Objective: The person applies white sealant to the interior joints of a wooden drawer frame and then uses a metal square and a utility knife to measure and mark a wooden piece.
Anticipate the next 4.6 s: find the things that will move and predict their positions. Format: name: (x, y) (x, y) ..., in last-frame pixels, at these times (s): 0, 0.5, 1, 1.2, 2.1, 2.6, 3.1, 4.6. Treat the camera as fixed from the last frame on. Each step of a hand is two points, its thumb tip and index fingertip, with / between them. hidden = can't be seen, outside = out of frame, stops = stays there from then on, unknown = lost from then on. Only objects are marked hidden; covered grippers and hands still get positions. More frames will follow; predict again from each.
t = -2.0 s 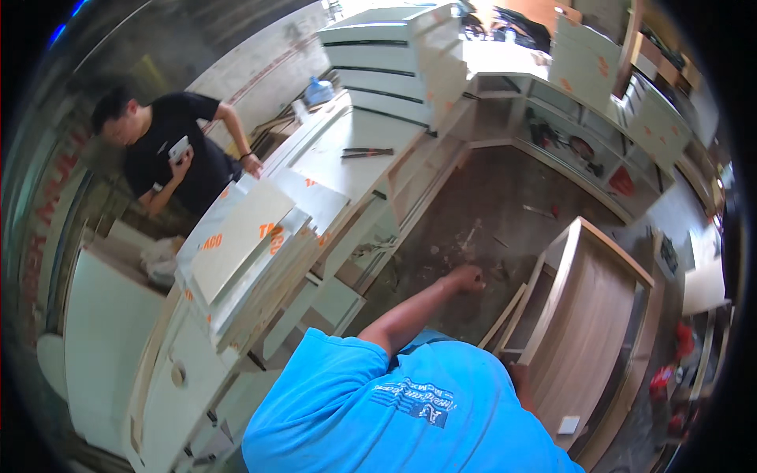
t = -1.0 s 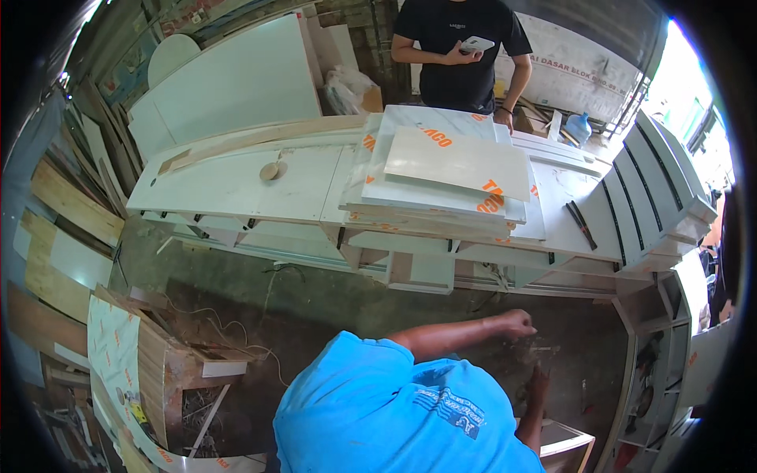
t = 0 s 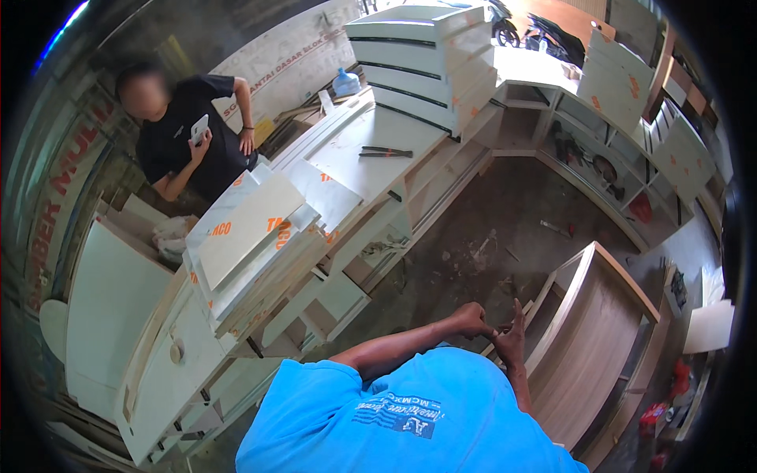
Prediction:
left hand: (492, 333)/(481, 332) (500, 326)/(489, 330) (495, 307)/(485, 313) (481, 307)/(473, 311) (427, 431)/(423, 426) (398, 463)/(393, 457) (418, 451)/(410, 441) (345, 163)/(347, 167)
right hand: (484, 330)/(518, 299) (492, 327)/(530, 298) (485, 307)/(529, 285) (474, 304)/(523, 287) (423, 423)/(467, 443) (396, 457)/outside (410, 446)/(458, 459) (442, 431)/(453, 436)

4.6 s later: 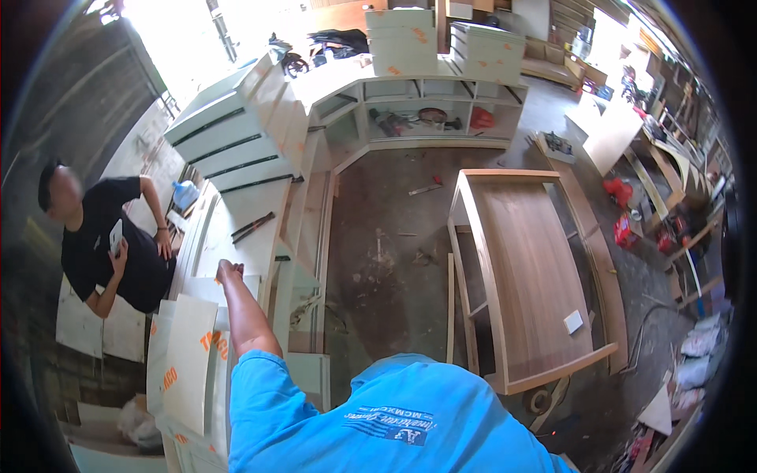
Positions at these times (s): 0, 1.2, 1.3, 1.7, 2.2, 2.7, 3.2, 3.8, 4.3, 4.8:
left hand: (226, 257)/(230, 260) (485, 313)/(484, 308) (499, 323)/(495, 317) (515, 356)/(508, 365) (419, 337)/(417, 332) (365, 340)/(357, 340) (437, 348)/(429, 343) (369, 383)/(361, 385) (321, 434)/(317, 436) outside
right hand: (478, 390)/(490, 385) (490, 337)/(486, 342) (482, 341)/(482, 340) (498, 364)/(489, 362) (484, 420)/(488, 420) (471, 427)/(473, 428) (492, 410)/(491, 419) (484, 432)/(485, 432) (489, 398)/(489, 398) (416, 403)/(417, 397)

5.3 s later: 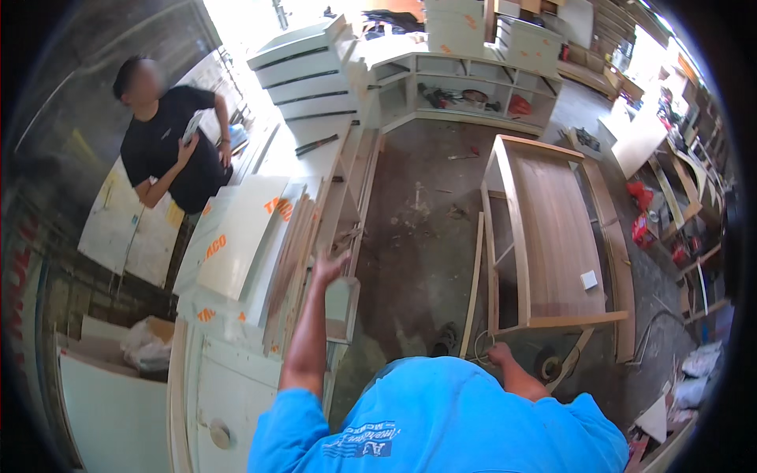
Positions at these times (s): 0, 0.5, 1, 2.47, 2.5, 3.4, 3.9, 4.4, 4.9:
left hand: (348, 257)/(327, 248) (449, 110)/(436, 77) (599, 180)/(604, 157) (547, 282)/(533, 282) (548, 283)/(535, 284) (553, 284)/(542, 287) (513, 304)/(504, 310) (440, 295)/(435, 289) (453, 357)/(453, 351)
right hand: (488, 357)/(489, 356) (501, 389)/(502, 392) (507, 377)/(507, 381) (534, 282)/(568, 261) (535, 282)/(568, 261) (544, 283)/(578, 271) (504, 321)/(536, 320) (407, 418)/(392, 419) (356, 440)/(357, 440)

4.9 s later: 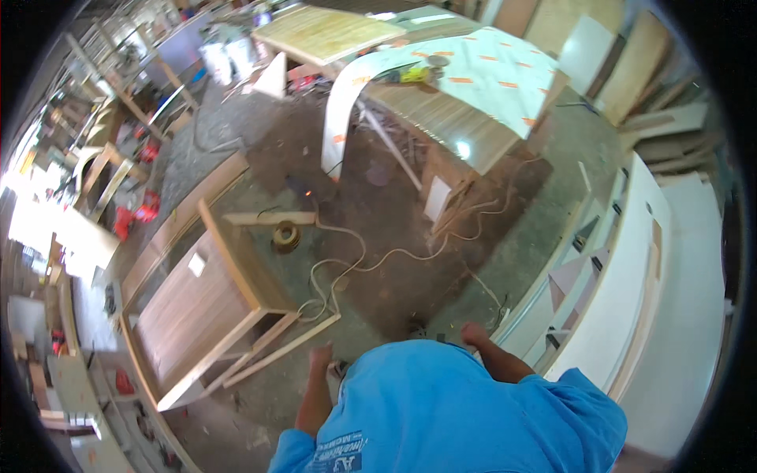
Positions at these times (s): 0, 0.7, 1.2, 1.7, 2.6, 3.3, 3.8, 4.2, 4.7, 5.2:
orange and black utility knife: hidden hidden hidden hidden (374, 68) (334, 80) (287, 212) (267, 272) (208, 366) (157, 424)
left hand: (332, 347)/(330, 349) (349, 369)/(349, 376) (200, 419)/(199, 429) (188, 402)/(193, 409) (292, 244)/(299, 257) (365, 284)/(377, 287) (376, 368)/(382, 369) (429, 345)/(429, 337) (351, 412)/(356, 415) (313, 442)/(322, 442)
right hand: (464, 338)/(464, 336) (414, 277)/(415, 274) (407, 214)/(401, 212) (346, 177)/(343, 178) (370, 61)/(372, 62) (334, 81)/(333, 81) (274, 213)/(275, 211) (253, 273)/(265, 277) (199, 370)/(207, 369) (150, 424)/(158, 427)

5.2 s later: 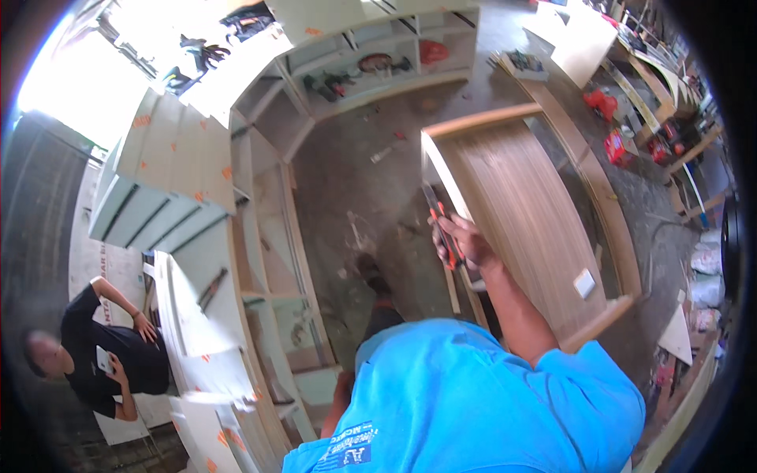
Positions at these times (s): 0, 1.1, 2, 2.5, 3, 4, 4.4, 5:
metal try square with red handle: (386, 151) (386, 151) (386, 151) (386, 151) (386, 151) (385, 131) (406, 116) (433, 133)
orange and black utility knife: (442, 231) (455, 148) (365, 110) (362, 98) (385, 138) (401, 114) (415, 105) (408, 119)
left hand: (360, 368)/(357, 372) (328, 141)/(323, 144) (451, 66)/(453, 66) (425, 75)/(434, 80) (438, 76)/(450, 88) (419, 94)/(428, 107) (428, 107)/(428, 109) (447, 141)/(449, 148)
right hand: (445, 218)/(435, 224) (449, 147)/(453, 154) (376, 113)/(370, 112) (368, 99)/(366, 98) (392, 135)/(384, 135) (397, 123)/(397, 123) (406, 116)/(407, 114) (415, 116)/(410, 120)

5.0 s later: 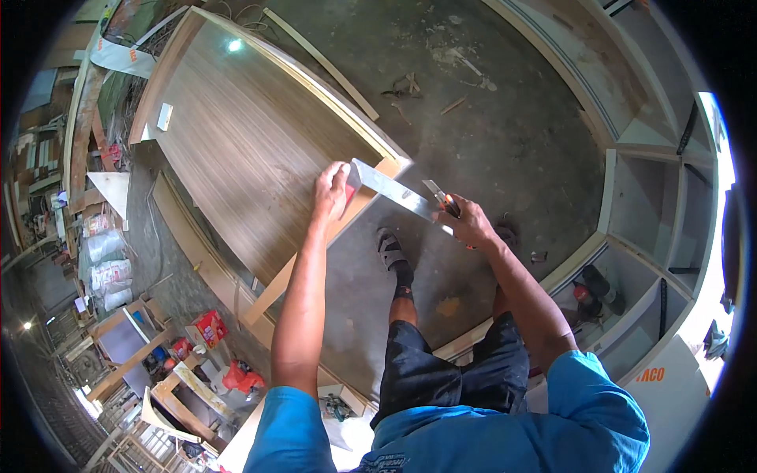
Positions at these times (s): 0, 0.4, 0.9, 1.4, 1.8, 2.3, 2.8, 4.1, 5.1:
metal try square with red handle: (388, 189) (394, 188) (399, 190) (401, 191) (403, 191) (406, 193) (406, 194) (399, 186) (403, 188)
orange and black utility knife: (450, 207) (445, 207) (452, 209) (455, 209) (456, 210) (445, 193) (426, 178) (409, 176) (424, 192)
left hand: (347, 166)/(347, 166) (381, 182)/(354, 152) (384, 195)/(373, 157) (384, 194)/(377, 157) stops
right hand: (436, 215)/(447, 212) (431, 219)/(443, 220) (437, 221)/(451, 224) (440, 221)/(453, 224) (442, 214)/(453, 214) (439, 181)/(441, 192) (417, 176)/(426, 179) (410, 185)/(420, 178) (432, 207)/(438, 198)

